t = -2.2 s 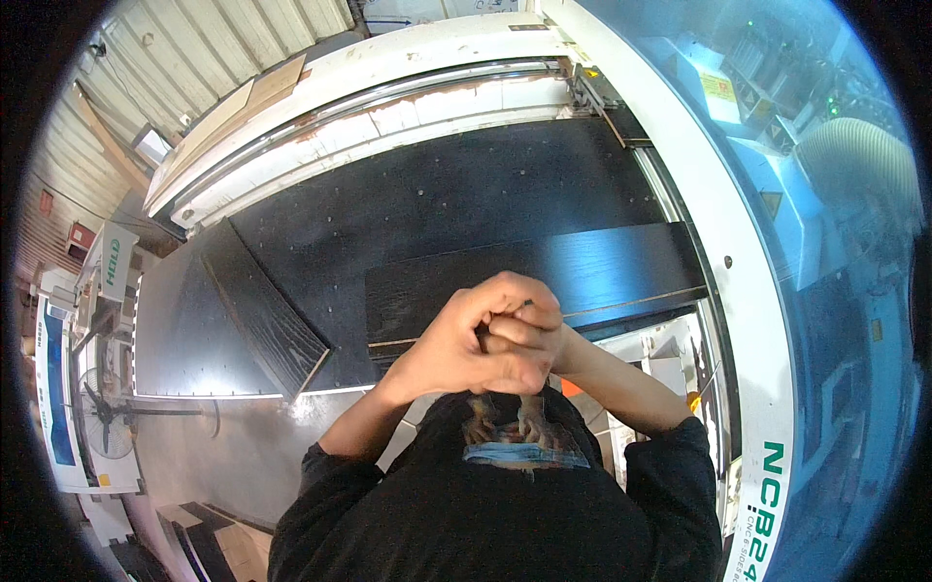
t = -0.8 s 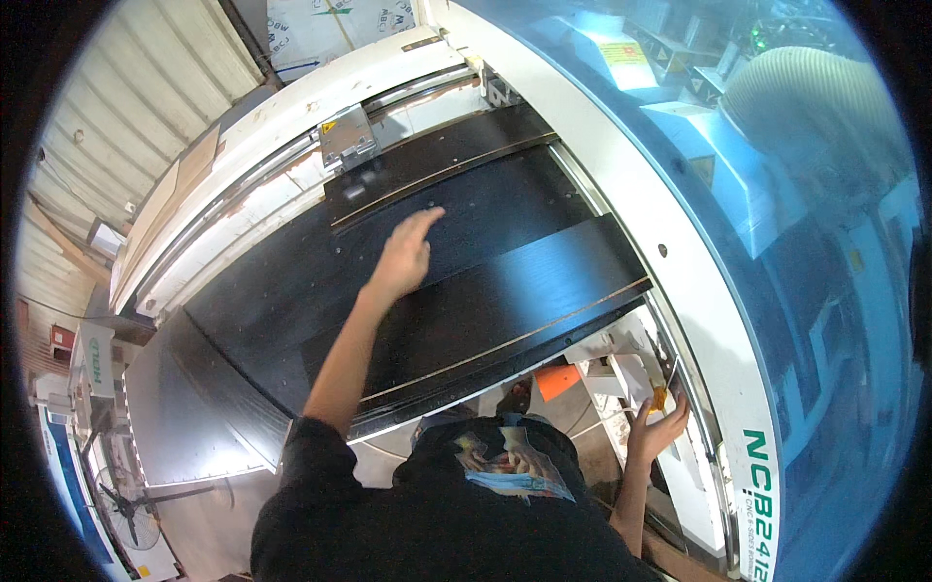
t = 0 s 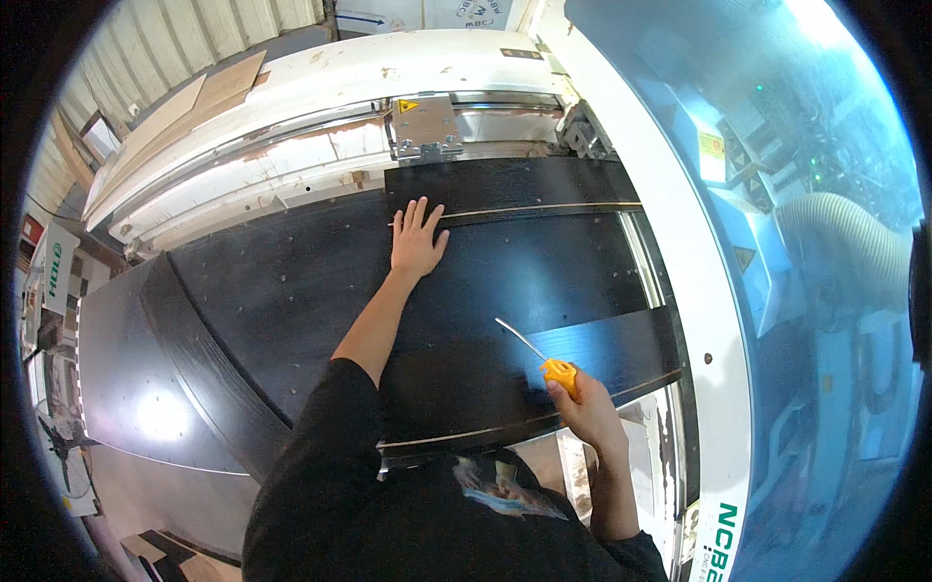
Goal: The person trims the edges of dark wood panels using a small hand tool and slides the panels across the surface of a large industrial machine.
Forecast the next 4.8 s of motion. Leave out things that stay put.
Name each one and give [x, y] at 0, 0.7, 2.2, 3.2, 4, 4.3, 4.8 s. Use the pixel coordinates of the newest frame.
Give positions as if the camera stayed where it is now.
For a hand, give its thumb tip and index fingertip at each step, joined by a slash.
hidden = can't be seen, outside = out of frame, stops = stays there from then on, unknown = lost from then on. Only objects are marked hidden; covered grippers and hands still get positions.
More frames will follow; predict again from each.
yellow-handled scraper: [553, 370] [658, 381] hidden hidden hidden hidden [651, 457]
dark wood panel: [510, 188] [516, 196] [429, 258] [301, 346] [200, 380] [203, 374] [211, 366]
dark wood panel: [524, 381] [524, 381] [524, 381] [524, 381] [524, 381] [524, 381] [503, 374]
left hand: [445, 232]/[440, 205] [422, 257]/[420, 225] [306, 312]/[280, 286] [251, 349]/[219, 336] [254, 416]/[221, 416] [255, 409]/[224, 411] [247, 418]/[221, 417]
right hand: [551, 383]/[557, 371] [646, 386]/[652, 389] [565, 249]/[585, 228] [489, 303]/[492, 288] [342, 488]/[331, 487] [371, 444]/[357, 438] [532, 426]/[534, 388]

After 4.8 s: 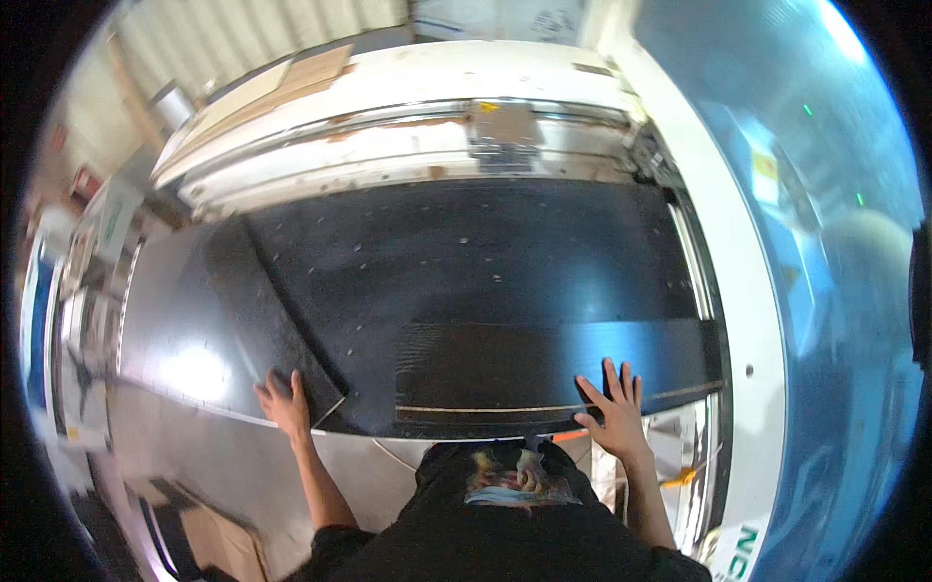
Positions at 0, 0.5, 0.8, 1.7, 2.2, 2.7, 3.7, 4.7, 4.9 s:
yellow-handled scraper: [681, 477] [681, 477] [681, 477] [681, 477] [681, 477] [681, 477] [681, 477] [649, 426] [558, 426]
dark wood panel: [553, 367] [551, 283] [556, 238] [574, 200] [578, 197] [582, 201] [575, 190] [640, 203] [640, 203]
left hand: [294, 375]/[267, 371] [440, 299]/[431, 267] [441, 283]/[443, 248] [494, 226]/[488, 200] [499, 226]/[477, 196] unknown
right hand: [575, 418]/[581, 381] [564, 302]/[573, 277] [569, 275]/[575, 242] [617, 230]/[637, 211] [605, 226]/[640, 213] [614, 223]/[647, 210] [611, 283]/[618, 268] [631, 426]/[639, 417] [544, 433]/[551, 418]

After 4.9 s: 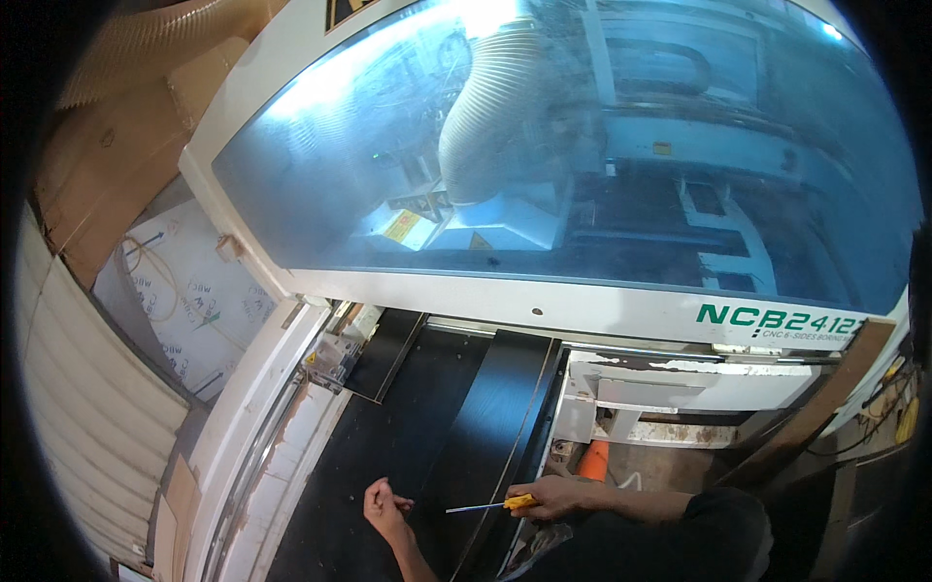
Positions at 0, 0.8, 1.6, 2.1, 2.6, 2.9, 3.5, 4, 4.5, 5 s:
yellow-handled scraper: [513, 502] [537, 494] [538, 510] [536, 510] [593, 421] [633, 450] [639, 440] hidden hidden hidden
left hand: [381, 486]/[384, 481] [555, 501]/[544, 487] [548, 518]/[539, 508] [560, 511]/[551, 498] [587, 486]/[568, 461] [581, 495]/[578, 482] unknown
right hand: [517, 513]/[513, 502] [508, 413]/[478, 426] [481, 456]/[510, 461] [537, 527]/[518, 500] [589, 439]/[575, 449] [646, 459]/[647, 463] [625, 458]/[636, 452] [573, 480]/[580, 475] [574, 465]/[576, 463] [621, 446]/[623, 451]

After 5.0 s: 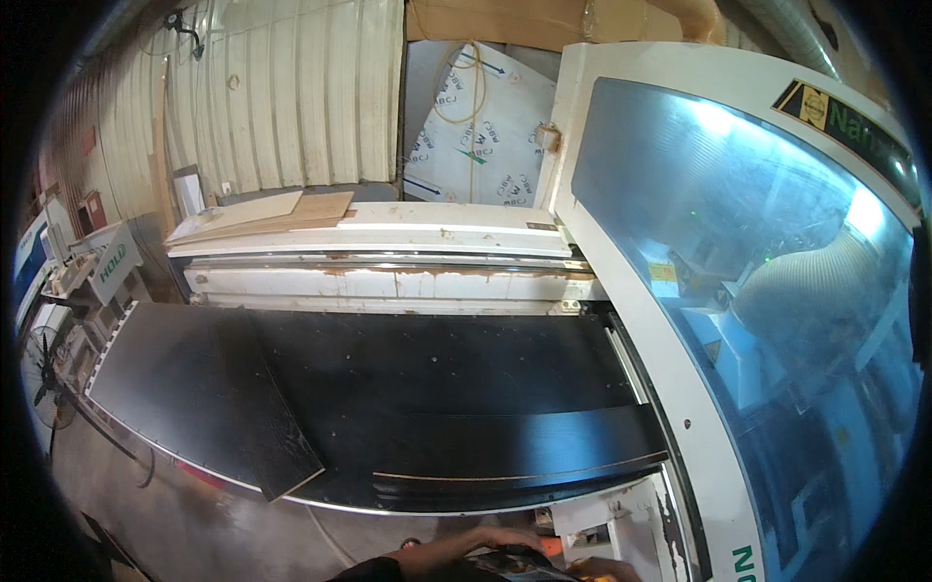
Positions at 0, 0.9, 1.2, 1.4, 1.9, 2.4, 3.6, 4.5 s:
left hand: [522, 552]/[541, 551] [523, 547]/[530, 553] [525, 544]/[531, 551] [531, 544]/[534, 549] [539, 543]/[539, 551] [541, 547]/[542, 555] [519, 557]/[529, 556] [531, 557]/[538, 562]
right hand: [586, 560]/[578, 565] [541, 567]/[550, 567] [532, 561]/[547, 561] [536, 565]/[548, 564] [532, 562]/[539, 563] [538, 562]/[532, 558] [539, 567]/[543, 566] [560, 572]/[567, 568]

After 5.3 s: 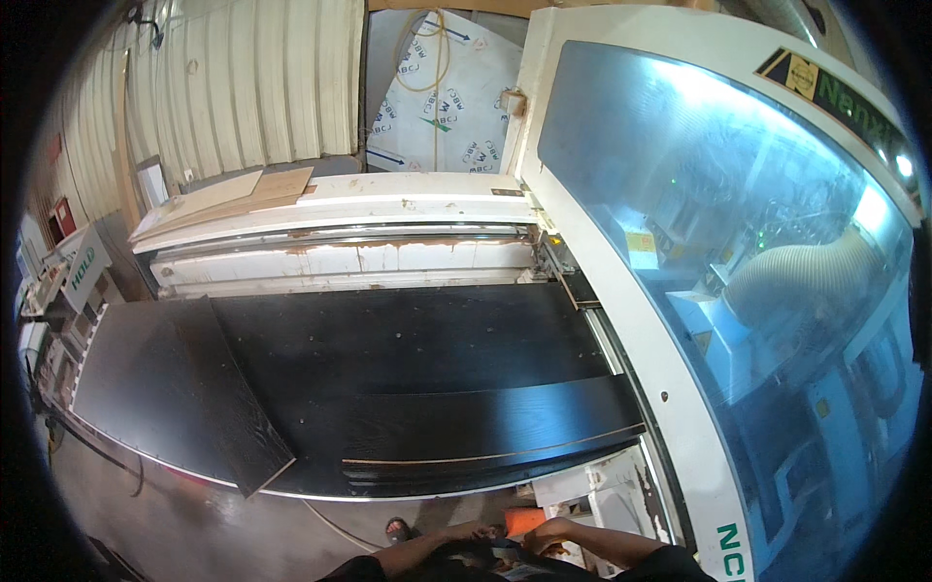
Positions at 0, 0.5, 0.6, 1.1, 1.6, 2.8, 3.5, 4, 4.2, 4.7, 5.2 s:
yellow-handled scraper: hidden hidden hidden hidden hidden [603, 544] [560, 440] [513, 439] [509, 428] [656, 501] [635, 507]
dark wood panel: [581, 290] [581, 290] [581, 290] [581, 290] [581, 290] [581, 290] [488, 298] [484, 315] [469, 339] [442, 358] [439, 354]
left hand: [494, 534]/[503, 534] [460, 549]/[473, 541] [466, 546]/[478, 540] [488, 532]/[491, 530] [495, 544]/[492, 543] [459, 523]/[475, 514] [493, 337]/[498, 314] [485, 335]/[477, 306] [460, 362]/[456, 327] [410, 380]/[412, 349] [333, 367]/[311, 344]
right hand: [528, 556]/[534, 555] [533, 556]/[539, 555] [532, 556]/[539, 554] [540, 555]/[548, 554] [550, 559]/[559, 557] [582, 549]/[588, 560] [547, 447]/[555, 460] [505, 446]/[512, 450] [503, 438]/[515, 445] [646, 496]/[656, 503] [594, 398]/[604, 384]

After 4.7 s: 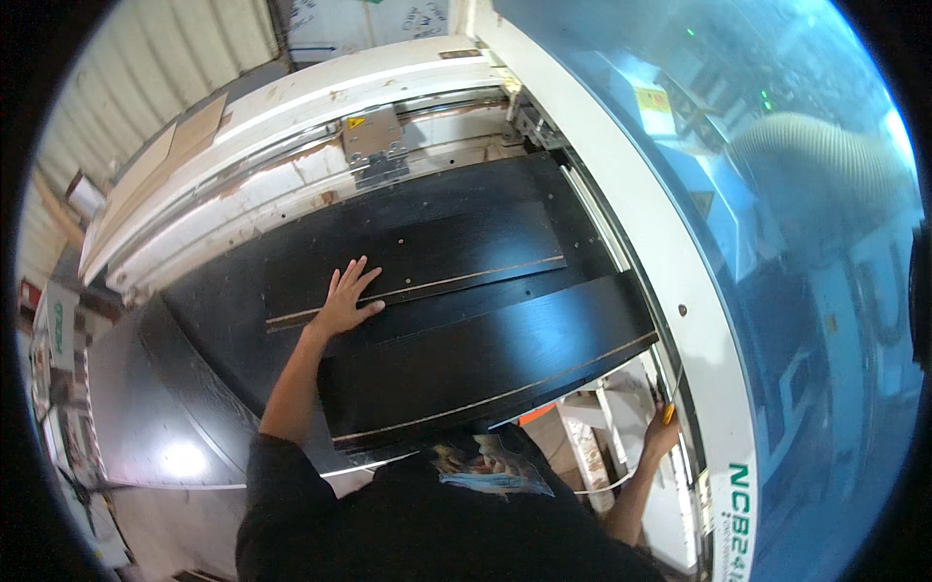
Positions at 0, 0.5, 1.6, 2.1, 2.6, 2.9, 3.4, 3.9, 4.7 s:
yellow-handled scraper: [668, 412] [653, 426] stops
dark wood panel: [415, 265] [408, 262] [331, 340] [227, 393] [222, 411] [217, 394] [215, 389] [212, 391] [195, 377]
dark wood panel: [488, 356] [488, 356] [488, 356] [488, 356] [488, 356] [488, 356] [488, 356] [462, 355] [456, 270]
left hand: [382, 308]/[376, 269] [298, 314]/[269, 296] [223, 380]/[211, 380] [222, 419]/[200, 418] [233, 436]/[214, 451] [221, 418]/[205, 432] [215, 412]/[201, 428] [213, 415]/[198, 430] [311, 328]/[294, 299]
right hand: [657, 401]/[667, 406] [599, 302]/[609, 285] [512, 278]/[513, 282] [344, 425]/[341, 422] [359, 499]/[344, 486] [385, 450]/[373, 431] [465, 394]/[455, 375] [520, 406]/[519, 364] [481, 296]/[481, 267]

